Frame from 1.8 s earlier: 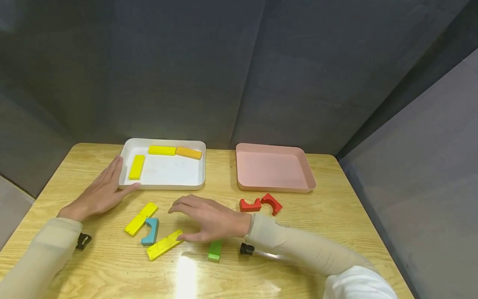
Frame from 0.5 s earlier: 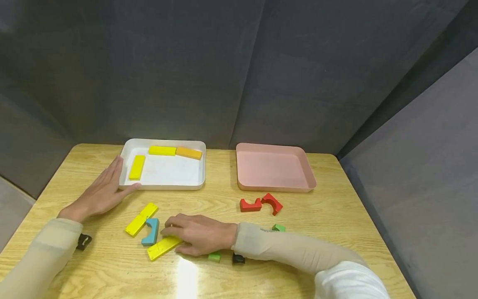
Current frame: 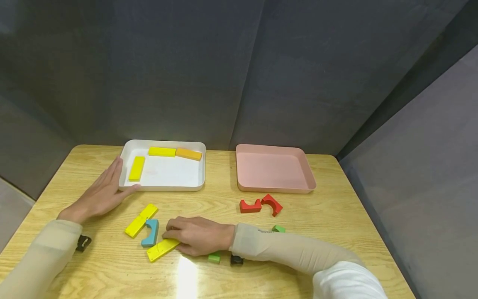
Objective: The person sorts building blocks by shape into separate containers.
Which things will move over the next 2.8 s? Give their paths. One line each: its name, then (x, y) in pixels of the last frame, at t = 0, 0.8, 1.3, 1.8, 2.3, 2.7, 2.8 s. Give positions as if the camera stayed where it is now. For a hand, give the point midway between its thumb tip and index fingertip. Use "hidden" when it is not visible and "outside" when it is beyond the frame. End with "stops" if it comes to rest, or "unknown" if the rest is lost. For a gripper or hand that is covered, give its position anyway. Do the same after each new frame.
yellow rectangular block: (164, 247) (166, 248) (169, 244) (171, 239) (174, 223) (176, 210) (177, 208)
right hand: (178, 239) (181, 239) (184, 236) (187, 230) (191, 216) (193, 204) (193, 202)

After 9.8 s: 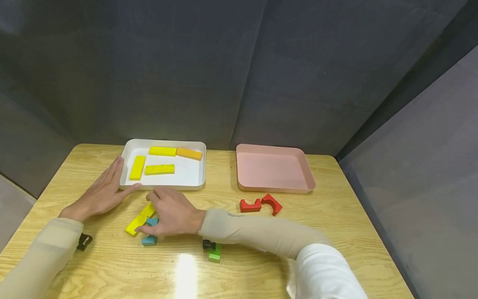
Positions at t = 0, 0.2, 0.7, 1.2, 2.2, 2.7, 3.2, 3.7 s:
yellow rectangular block: (140, 219) (141, 219) (139, 219) (138, 221) (138, 218) (144, 213) (154, 205) (166, 194)
right hand: (155, 214) (154, 217) (152, 220) (150, 221) (151, 216) (154, 213) (162, 202) (173, 193)

